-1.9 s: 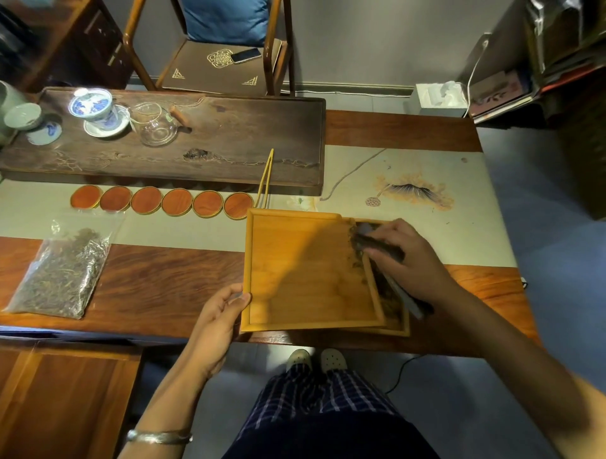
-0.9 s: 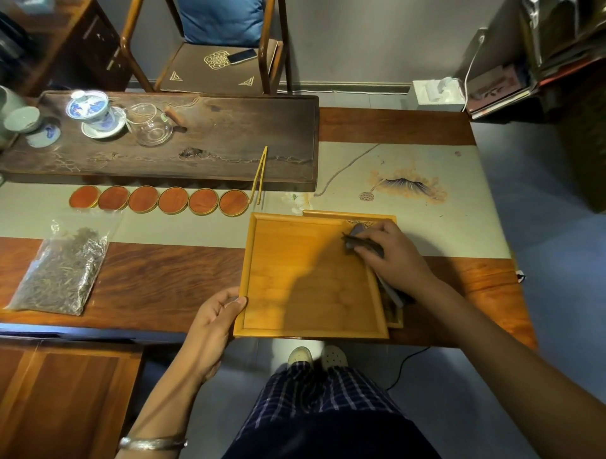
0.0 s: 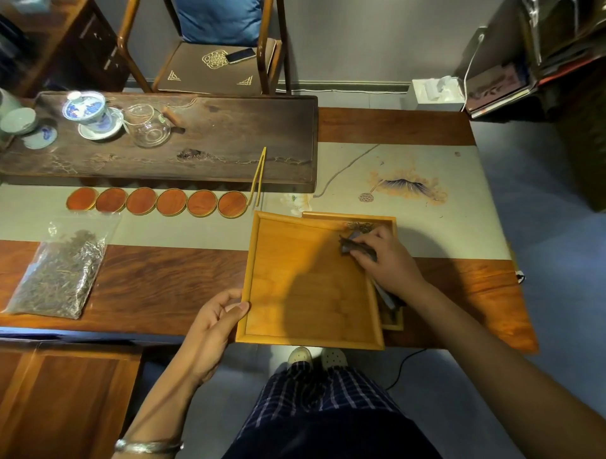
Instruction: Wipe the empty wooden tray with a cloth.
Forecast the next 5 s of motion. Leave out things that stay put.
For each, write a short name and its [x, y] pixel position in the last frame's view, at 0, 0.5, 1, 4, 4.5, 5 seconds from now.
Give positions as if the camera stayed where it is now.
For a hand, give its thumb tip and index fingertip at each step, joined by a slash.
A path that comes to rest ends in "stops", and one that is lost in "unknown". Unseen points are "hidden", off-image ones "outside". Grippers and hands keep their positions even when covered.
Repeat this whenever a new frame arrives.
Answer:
square wooden tray with notched corner: [311, 281] [303, 275] [311, 282] hidden hidden [277, 246]
gray-blue folded cloth: [368, 260] [383, 259] [368, 255] [347, 196] [347, 191] [349, 190]
left hand: [247, 306]/[258, 298] [245, 299]/[251, 288] [251, 297]/[258, 290] unknown
right hand: [354, 249]/[352, 237] [363, 243]/[359, 230] [351, 239]/[349, 228] [367, 186]/[372, 184] [370, 180]/[379, 176] [366, 190]/[364, 193]

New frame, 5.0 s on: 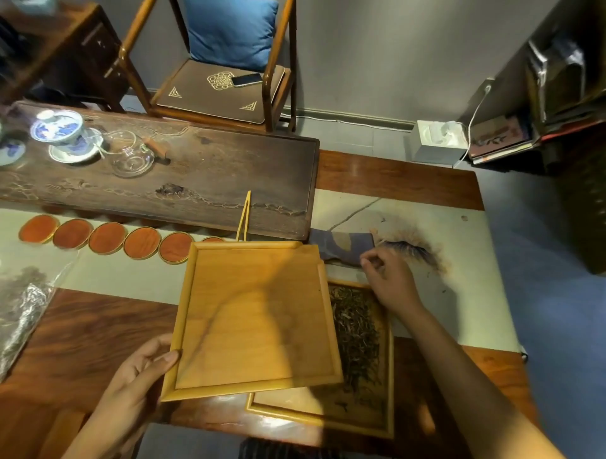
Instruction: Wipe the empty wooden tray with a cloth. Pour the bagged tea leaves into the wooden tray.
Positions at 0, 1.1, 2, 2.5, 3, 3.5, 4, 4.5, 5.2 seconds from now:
square wooden tray with notched corner: [254, 317] [118, 327] [134, 333] [134, 340] stops
clear plastic bag: [23, 308] [23, 308] [23, 308] [36, 299] [47, 301] [38, 319] [36, 348] [49, 357] [41, 343]
heap of dark tea leaves: outside outside outside outside [13, 310] outside outside outside outside
left hand: [177, 358]/[196, 343] [21, 363]/[31, 350] [10, 334]/[25, 323] [11, 318]/outside [13, 325]/outside outside outside outside outside
right hand: [363, 259]/[360, 261] [162, 348]/[162, 339] [156, 314]/[173, 304] [21, 250]/[35, 243] [32, 256]/[44, 265] outside outside outside [33, 312]/[24, 325]

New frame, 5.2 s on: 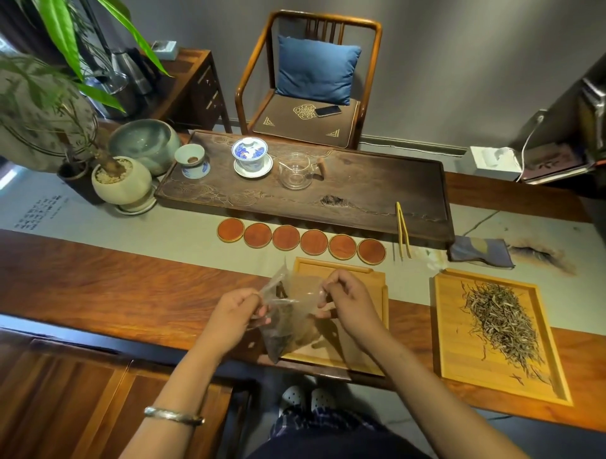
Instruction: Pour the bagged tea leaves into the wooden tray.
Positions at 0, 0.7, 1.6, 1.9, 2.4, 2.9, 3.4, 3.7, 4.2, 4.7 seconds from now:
clear plastic bag: [287, 312] [284, 317] [293, 299] [291, 296] [287, 296] [287, 279] [332, 317] [333, 333] [338, 338] [336, 346]
heap of dark tea leaves: [279, 331] [281, 334] [285, 309] [282, 301] [279, 302] [288, 316] [320, 362] [328, 377] [334, 372] [335, 365]
left hand: [264, 296]/[263, 313] [281, 281]/[266, 300] [315, 342]/[268, 241] [305, 311]/[276, 239] [295, 299]/[270, 249] [314, 287]/[260, 221] [301, 335]/[302, 312] [324, 361]/[322, 340] [330, 355]/[325, 348] [328, 355]/[325, 360]
right hand: [327, 280]/[322, 290] [287, 282]/[296, 289] [301, 273]/[310, 284] [312, 271]/[319, 283] [306, 324]/[320, 301] [276, 321]/[286, 287] [323, 350]/[312, 332] [327, 339]/[320, 345] [339, 355]/[336, 358] [353, 352]/[341, 360]

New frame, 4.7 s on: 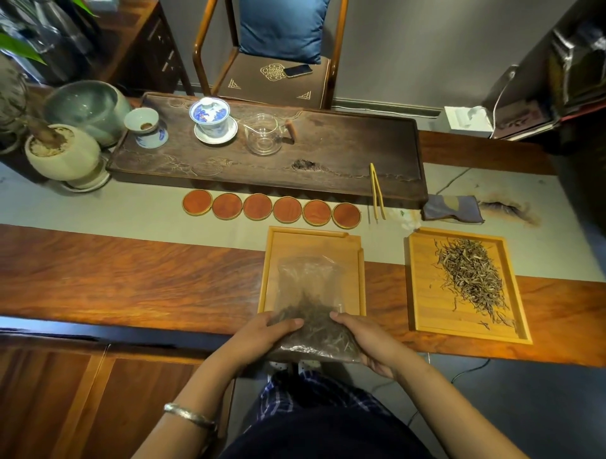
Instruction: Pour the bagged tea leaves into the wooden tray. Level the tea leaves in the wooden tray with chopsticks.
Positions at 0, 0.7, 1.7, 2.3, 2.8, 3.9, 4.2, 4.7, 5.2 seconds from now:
clear plastic bag: [312, 310] [309, 301] [316, 284] [322, 272] [322, 274] [175, 212] [151, 263] [160, 274] [152, 265]
heap of dark tea leaves: [312, 328] [307, 288] [314, 274] [313, 283] [313, 291] stops
left hand: [303, 320]/[302, 325] [300, 303]/[298, 311] [284, 289]/[282, 277] [287, 270]/[286, 256] [282, 260]/[285, 252] [103, 226]/[105, 210] [94, 272]/[94, 280] [114, 302]/[104, 303] [115, 275]/[98, 259]
right hand: [329, 315]/[318, 324] [337, 313]/[336, 315] [356, 279]/[352, 290] [362, 263]/[358, 271] [367, 259]/[370, 275] [198, 231]/[195, 216] [169, 279]/[159, 282] [175, 298]/[176, 301] [276, 241]/[280, 248]

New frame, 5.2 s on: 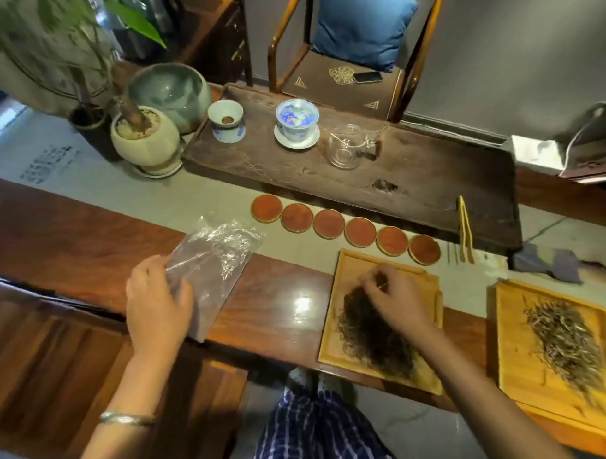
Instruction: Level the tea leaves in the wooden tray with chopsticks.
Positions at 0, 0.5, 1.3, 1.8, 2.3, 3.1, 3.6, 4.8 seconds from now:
bamboo chopstick-like tongs: [465, 229] [465, 229] [472, 250] [405, 333] [393, 323] [368, 348] [370, 353] [368, 338]
left hand: [183, 282]/[169, 262] [321, 297]/[321, 293] [331, 302]/[327, 301] [328, 302]/[328, 300] [328, 302]/[330, 303] stops
right hand: [361, 274]/[363, 282] [479, 231]/[478, 217] [481, 270]/[486, 263] [412, 354]/[411, 342] [399, 343]/[402, 331] [374, 368]/[374, 353] [378, 376]/[379, 361] [376, 357]/[377, 342]

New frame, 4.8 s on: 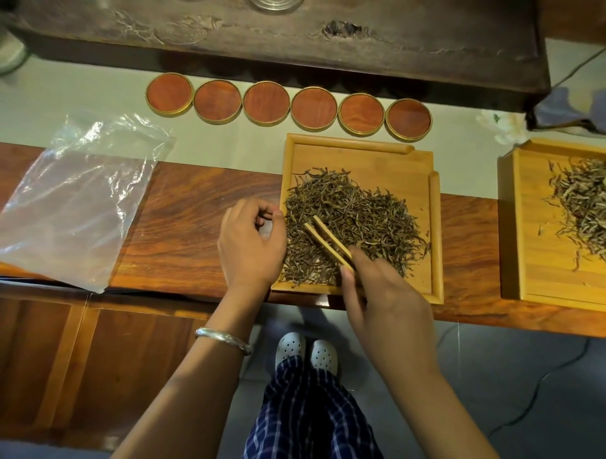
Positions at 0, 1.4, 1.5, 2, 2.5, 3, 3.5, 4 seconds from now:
bamboo chopstick-like tongs: [332, 246] [409, 271] [413, 270] [425, 292] [400, 277] [417, 274] [394, 287] [412, 248]
right hand: [346, 270]/[348, 250] [418, 303]/[425, 281] [423, 304]/[428, 282] [435, 324]/[438, 304] [411, 310]/[418, 290] [428, 303]/[433, 286] [411, 314]/[412, 298] [425, 276]/[427, 259]

